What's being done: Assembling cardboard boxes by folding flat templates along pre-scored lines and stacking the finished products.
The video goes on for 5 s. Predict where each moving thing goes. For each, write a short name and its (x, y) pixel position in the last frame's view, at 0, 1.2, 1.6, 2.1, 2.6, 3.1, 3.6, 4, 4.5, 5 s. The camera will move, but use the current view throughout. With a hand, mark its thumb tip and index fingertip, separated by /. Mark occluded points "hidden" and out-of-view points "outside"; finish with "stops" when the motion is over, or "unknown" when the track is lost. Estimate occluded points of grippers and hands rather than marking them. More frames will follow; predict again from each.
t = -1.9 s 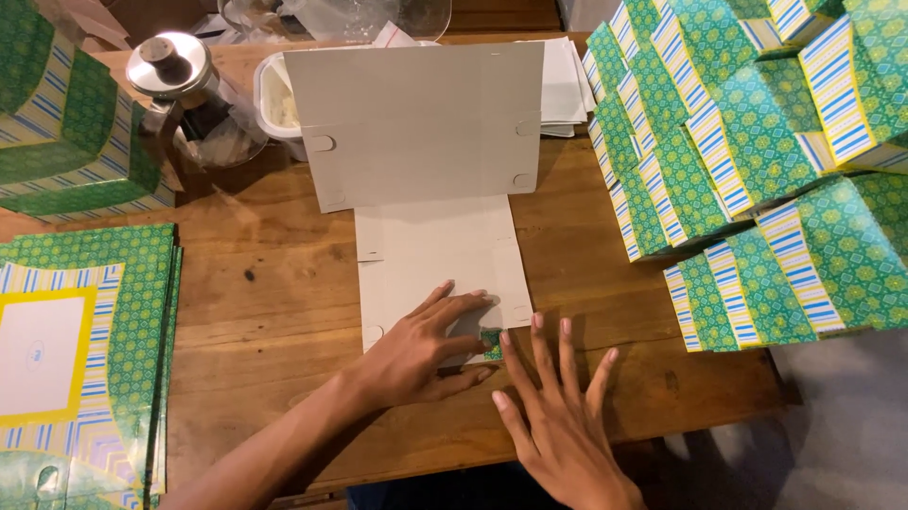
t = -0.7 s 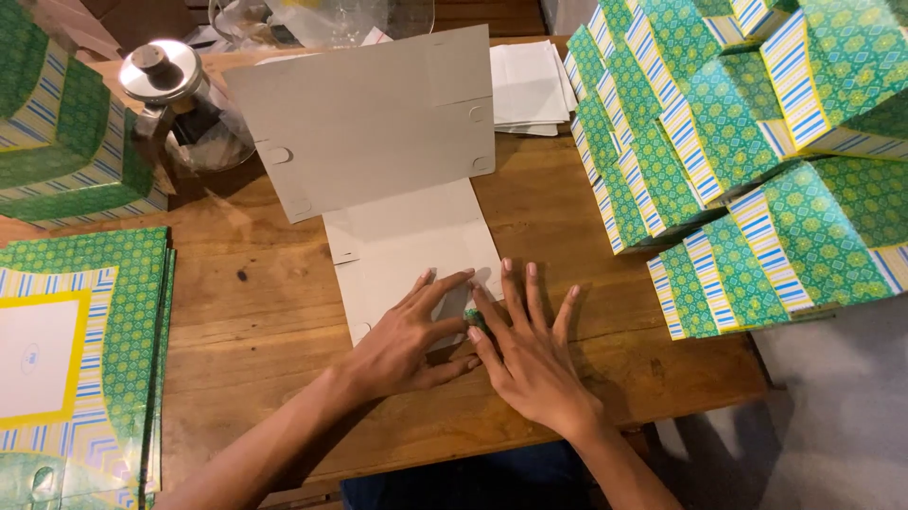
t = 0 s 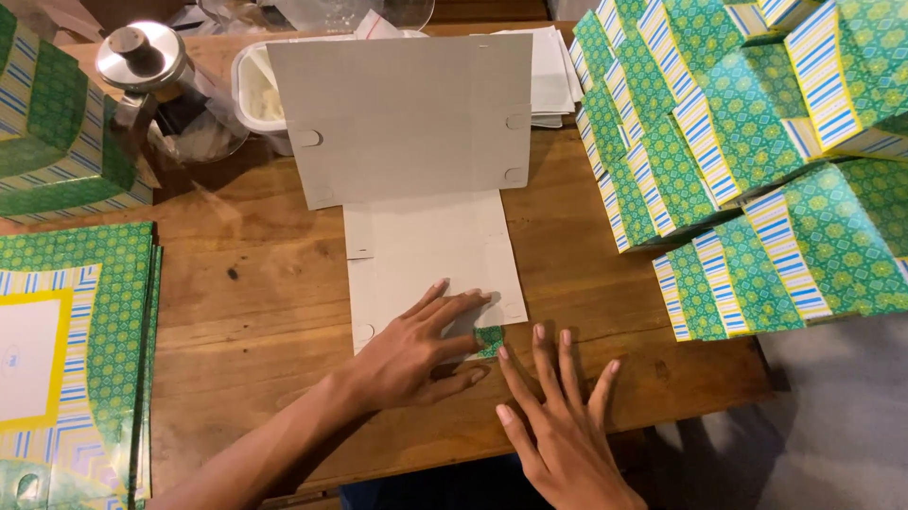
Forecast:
left hand: (484, 374)/(481, 354) (482, 373)/(481, 353) (461, 379)/(466, 342) (384, 413)/(350, 367) (420, 415)/(406, 370) (429, 413)/(413, 371) (400, 385)/(394, 364) (405, 379)/(391, 351) (416, 359)/(390, 309) (417, 419)/(388, 363)
right hand: (500, 411)/(498, 346) (499, 404)/(493, 343) (470, 354)/(463, 298) (437, 362)/(443, 297) (439, 358)/(441, 296) (430, 377)/(407, 331) (426, 385)/(399, 344) stops

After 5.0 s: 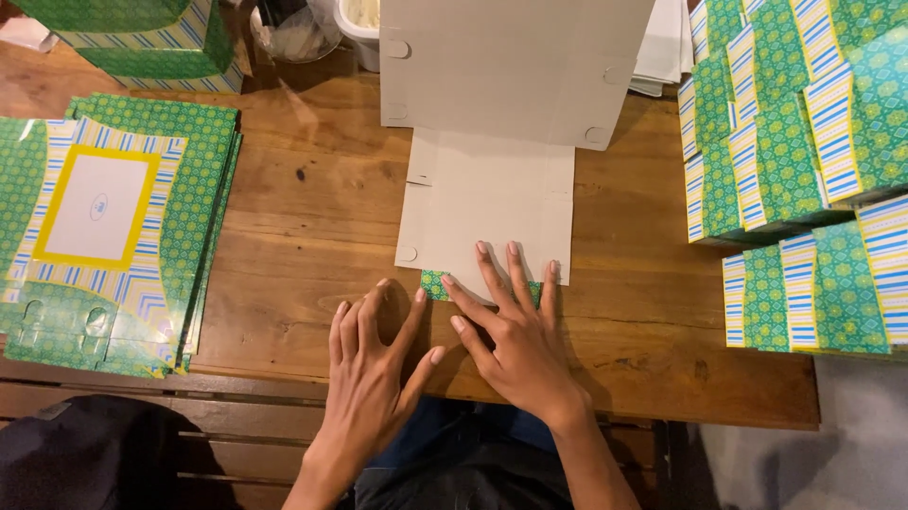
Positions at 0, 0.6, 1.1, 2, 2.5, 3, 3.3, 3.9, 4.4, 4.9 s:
left hand: (440, 351)/(424, 292) (451, 293)/(430, 233) (449, 347)/(430, 280) (411, 308)/(443, 265) (415, 307)/(411, 292) (429, 268)/(412, 258) (464, 285)/(442, 257) (536, 325)/(527, 258) stops
right hand: (455, 322)/(442, 278) (455, 323)/(439, 285) (454, 322)/(441, 276) (468, 321)/(447, 284) (567, 307)/(553, 295) (550, 278)/(573, 289) (530, 288)/(552, 275) (549, 284)/(538, 267) (545, 267)/(595, 215) (538, 228)/(585, 174)

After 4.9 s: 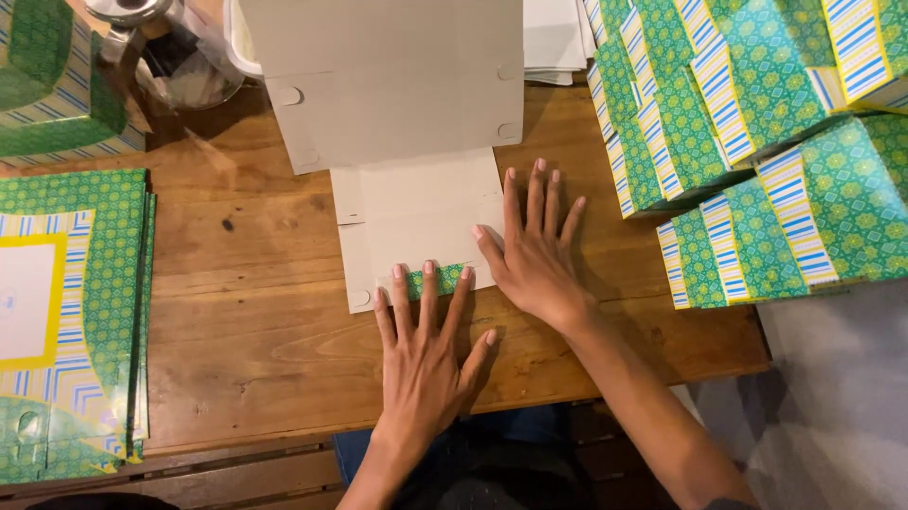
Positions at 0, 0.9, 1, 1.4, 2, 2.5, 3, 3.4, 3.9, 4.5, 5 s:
cardboard box template with white interior: (411, 157) (412, 156) (411, 156) (414, 157) (414, 158) (407, 159) (395, 163) (372, 171) (383, 165) (398, 160) (403, 160)
left hand: (495, 334)/(468, 270) (491, 334)/(468, 268) (490, 333)/(468, 268) (491, 335)/(469, 269) (493, 335)/(469, 269) (491, 334)/(466, 269) (479, 336)/(448, 272) (440, 356)/(372, 280) (439, 369)/(375, 289) (404, 337)/(382, 282) (423, 316)/(379, 262)
right hand: (477, 232)/(512, 172) (490, 318)/(482, 263) (484, 304)/(476, 249) (474, 296)/(473, 237) (494, 344)/(489, 284) (474, 290)/(470, 239) (468, 325)/(469, 266) (405, 330)/(381, 286) (400, 335)/(385, 282) (405, 332)/(386, 280) (409, 335)/(391, 277)

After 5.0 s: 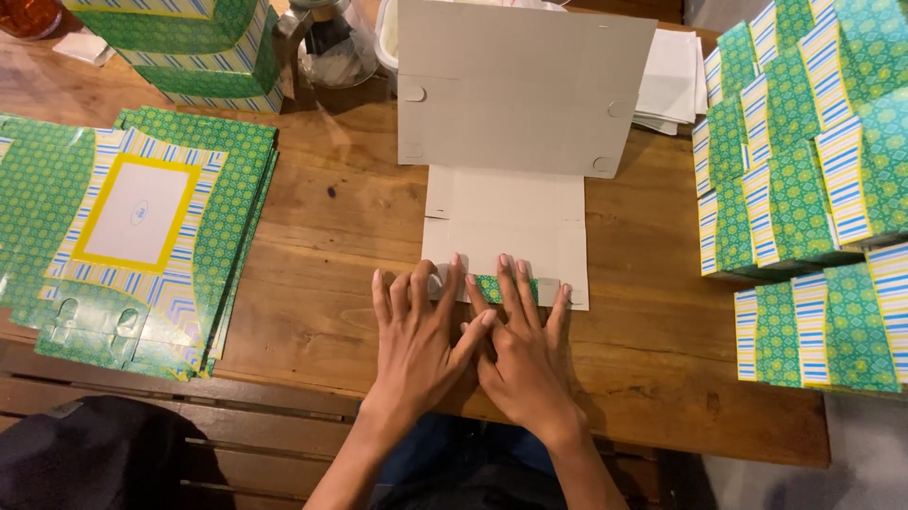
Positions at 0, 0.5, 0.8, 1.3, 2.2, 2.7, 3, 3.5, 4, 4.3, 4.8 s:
cardboard box template with white interior: (506, 170) (507, 171) (507, 171) (507, 171) (512, 174) (515, 176) (514, 183) (514, 194) (514, 200) (502, 209) (499, 215)
left hand: (487, 318)/(458, 258) (470, 362)/(453, 298) (475, 338)/(458, 281) (481, 292)/(453, 244) (474, 317)/(455, 278) (429, 307)/(438, 293) (423, 320)/(434, 321) (453, 334)/(463, 329) (451, 349)/(470, 349) (460, 358)/(464, 356) (471, 354)/(480, 355)
right hand: (469, 332)/(467, 274) (464, 329)/(465, 275) (466, 331)/(465, 275) (473, 333)/(467, 293) (494, 323)/(491, 280) (579, 310)/(577, 289) (596, 322)/(587, 321) (599, 316)/(588, 306) (610, 328)/(596, 342) (606, 319)/(588, 300) (616, 322)/(584, 304)

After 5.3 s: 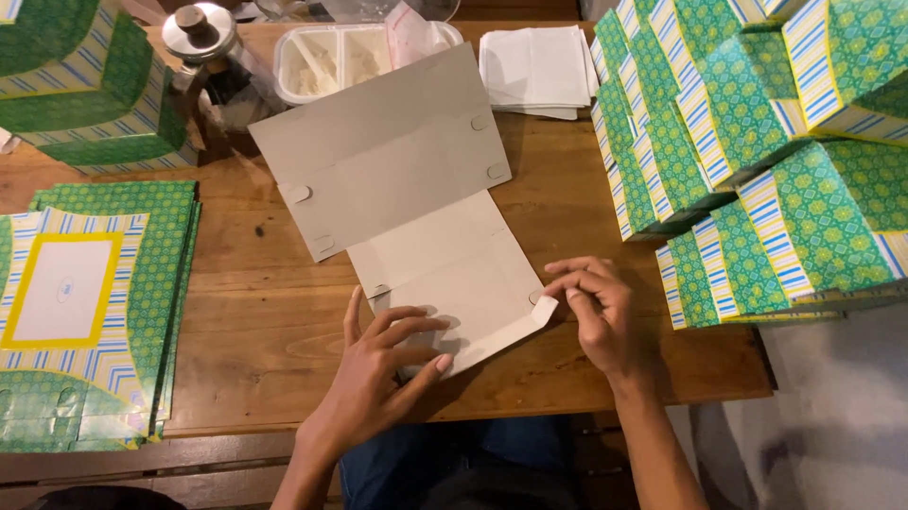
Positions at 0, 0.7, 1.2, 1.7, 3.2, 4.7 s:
cardboard box template with white interior: (417, 221) (421, 220) (421, 220) (420, 220) (415, 270) (418, 272)
left hand: (449, 361)/(448, 365) (487, 355)/(497, 268) (497, 356)/(510, 259) (503, 356)/(496, 276) (500, 373)/(478, 312) (503, 375)/(478, 312)
right hand: (569, 291)/(543, 297) (550, 283)/(535, 277) (528, 317)/(522, 286) (544, 310)/(525, 283) (506, 408)/(498, 355) (503, 414)/(505, 354)

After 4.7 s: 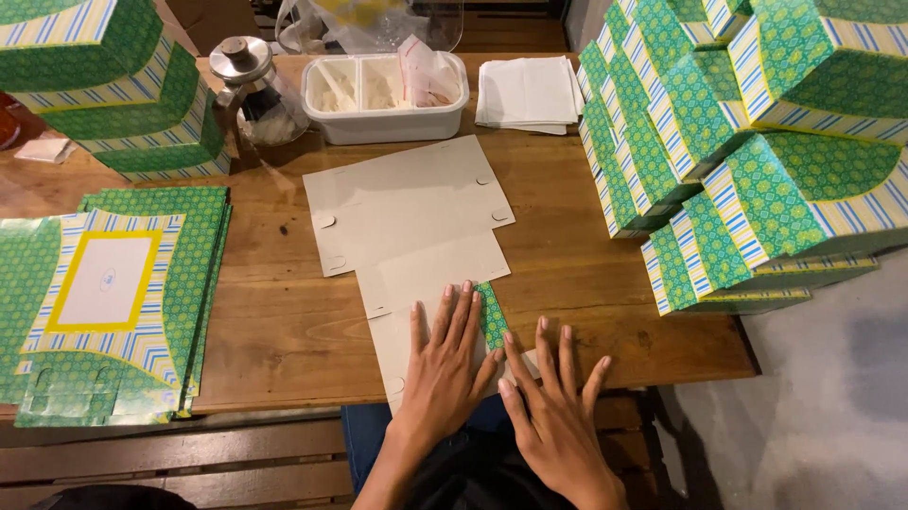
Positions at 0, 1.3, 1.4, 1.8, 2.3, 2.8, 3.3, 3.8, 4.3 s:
cardboard box template with white interior: (426, 258) (421, 256) (418, 255) (417, 258) (418, 258) (420, 257) (465, 257) stops
left hand: (503, 352)/(479, 293) (501, 349)/(479, 290) (497, 349)/(479, 290) (500, 349)/(476, 291) (500, 349)/(477, 292) (496, 349)/(482, 293) (501, 361)/(503, 301) (415, 358)/(374, 306) (414, 359)/(393, 316)
right hand: (504, 383)/(504, 332) (472, 303)/(474, 259) (474, 318)/(477, 273) (506, 381)/(501, 329) (498, 359)/(493, 311) (475, 305)/(475, 272) (499, 360)/(501, 314) (500, 352)/(498, 304) (445, 357)/(449, 302)

